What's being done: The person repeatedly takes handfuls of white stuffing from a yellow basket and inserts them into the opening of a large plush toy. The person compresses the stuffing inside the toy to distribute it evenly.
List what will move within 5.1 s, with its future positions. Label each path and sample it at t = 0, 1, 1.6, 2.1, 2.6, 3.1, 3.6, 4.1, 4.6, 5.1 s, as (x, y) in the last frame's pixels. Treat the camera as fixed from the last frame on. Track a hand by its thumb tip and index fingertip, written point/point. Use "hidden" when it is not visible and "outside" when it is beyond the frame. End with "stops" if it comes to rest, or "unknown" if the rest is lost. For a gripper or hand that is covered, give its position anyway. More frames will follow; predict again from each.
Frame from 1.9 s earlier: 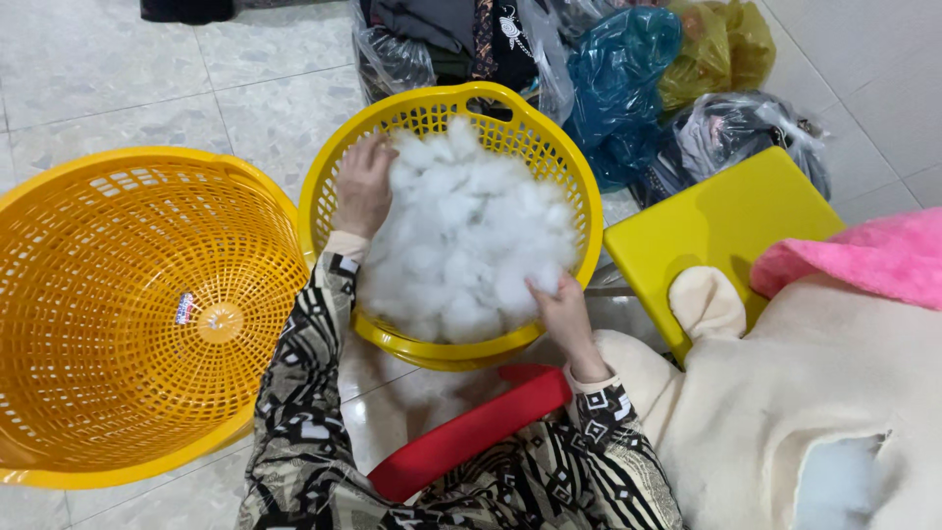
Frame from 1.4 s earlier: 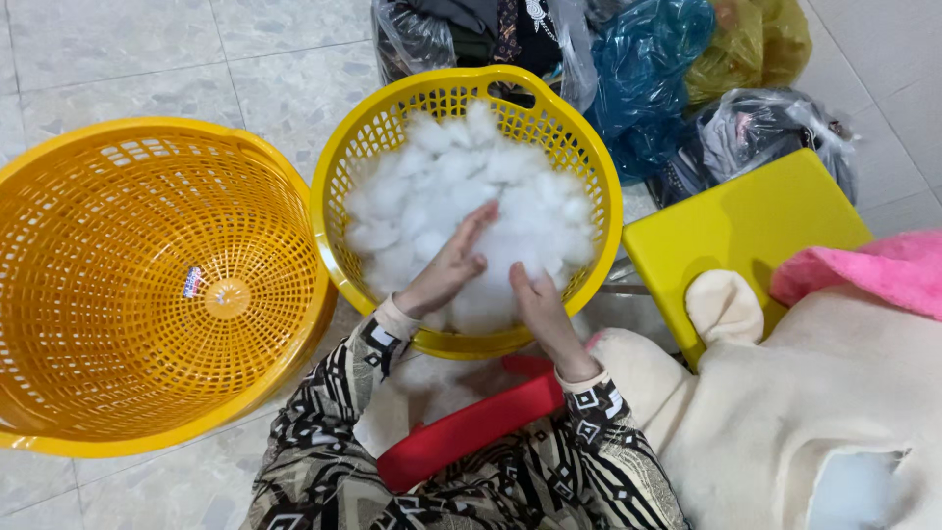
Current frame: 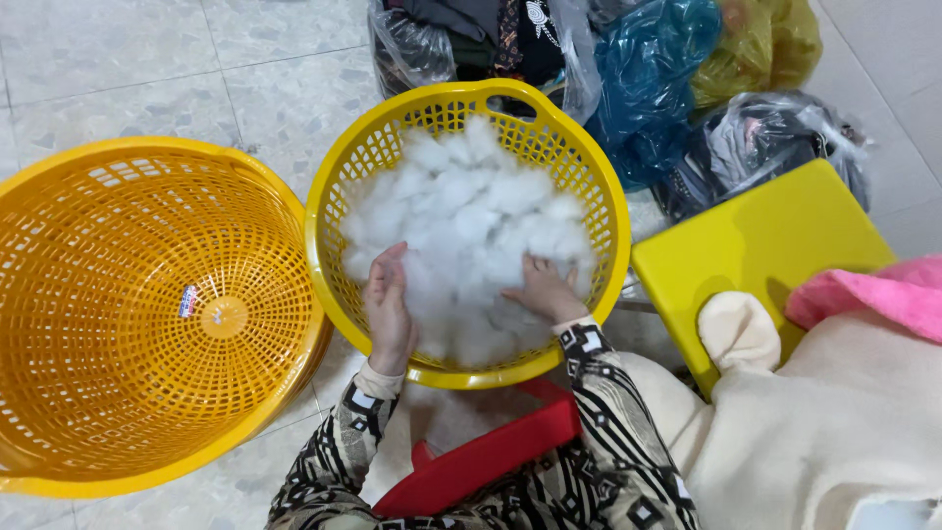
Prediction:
pile of white stuffing: (468, 238) (492, 234) (480, 217) stops
small white stuffing clump: hidden hidden hidden hidden hidden (921, 525) (821, 470) (885, 507) (631, 328) (730, 271)
left hand: (397, 262)/(401, 243) (434, 212)/(417, 176) (462, 261)/(447, 204) (875, 502)/outside (826, 467)/(834, 473) (905, 478)/(910, 477) (790, 472)/(839, 452) (840, 462)/(888, 474) (629, 308)/(641, 287) (441, 242)/(443, 271)
right hand: (505, 292)/(528, 251) (584, 289)/(594, 260) (593, 275)/(586, 223) outside (771, 500)/outside (764, 496)/outside (757, 493)/outside (745, 476)/(921, 491) (631, 398)/(688, 334) (705, 273)/(725, 266)

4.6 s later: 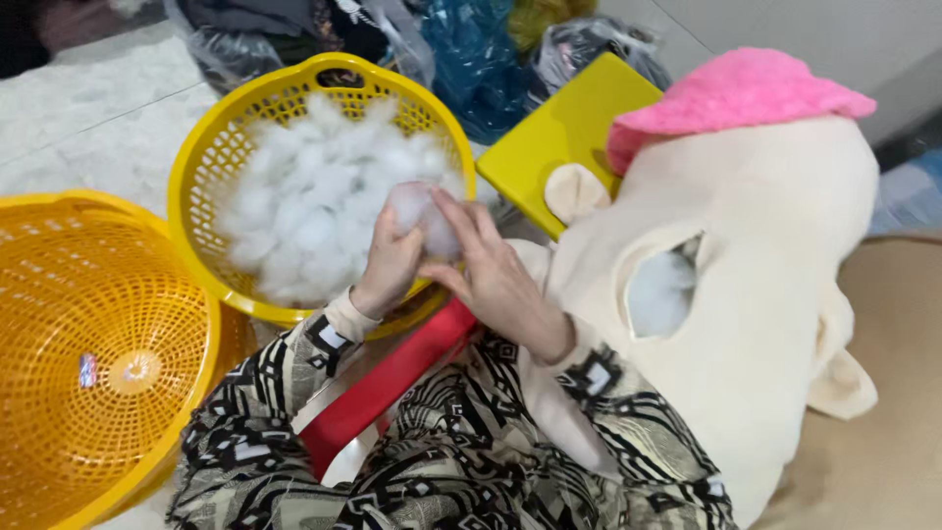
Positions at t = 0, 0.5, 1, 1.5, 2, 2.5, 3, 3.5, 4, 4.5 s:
pile of white stuffing: (327, 199) (327, 199) (327, 199) (327, 199) (327, 206) (332, 220) (322, 206) stops
small white stuffing clump: (424, 218) (463, 143) hidden hidden hidden hidden hidden hidden hidden hidden
left hand: (419, 205)/(431, 190) (288, 229)/(306, 257) (301, 239)/(311, 230) (225, 221)/(203, 190) (371, 246)/(346, 178) (364, 260)/(361, 205) (539, 253)/(550, 171) (638, 307)/(649, 280) (672, 291)/(658, 285) (650, 301)/(656, 297)
right hand: (442, 272)/(454, 201) (453, 153)/(455, 138) (373, 234)/(374, 193) (392, 239)/(389, 224) (365, 206)/(372, 165) (378, 237)/(382, 194) (564, 204)/(598, 103) (653, 337)/(742, 290) (598, 342)/(718, 284) (604, 351)/(733, 308)

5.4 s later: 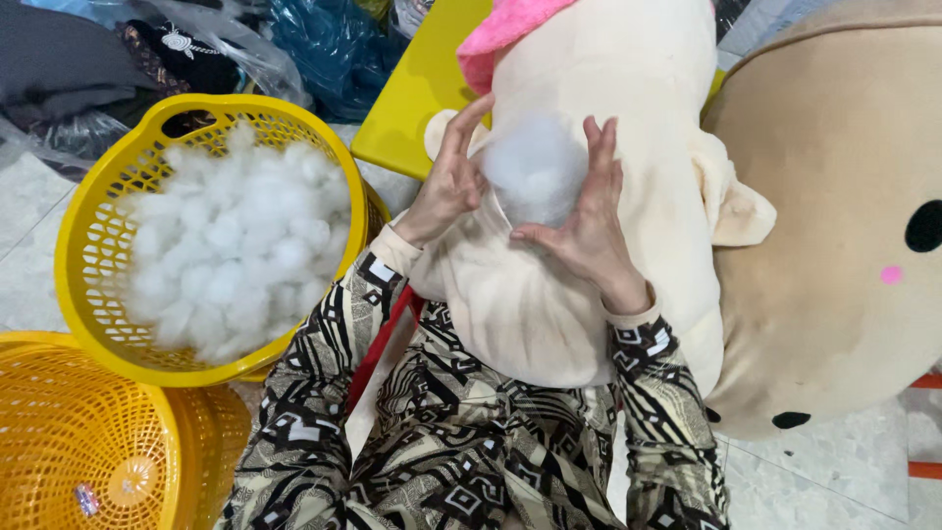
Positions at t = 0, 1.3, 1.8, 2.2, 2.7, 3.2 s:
large white stuffing clump: (533, 166) hidden (298, 236) (255, 247) (307, 252) (312, 254)
left hand: (495, 200)/(490, 112) (551, 252)/(539, 175) (305, 221)/(292, 186) (200, 236)/(208, 202) (39, 272)/outside (248, 325)/(216, 309)

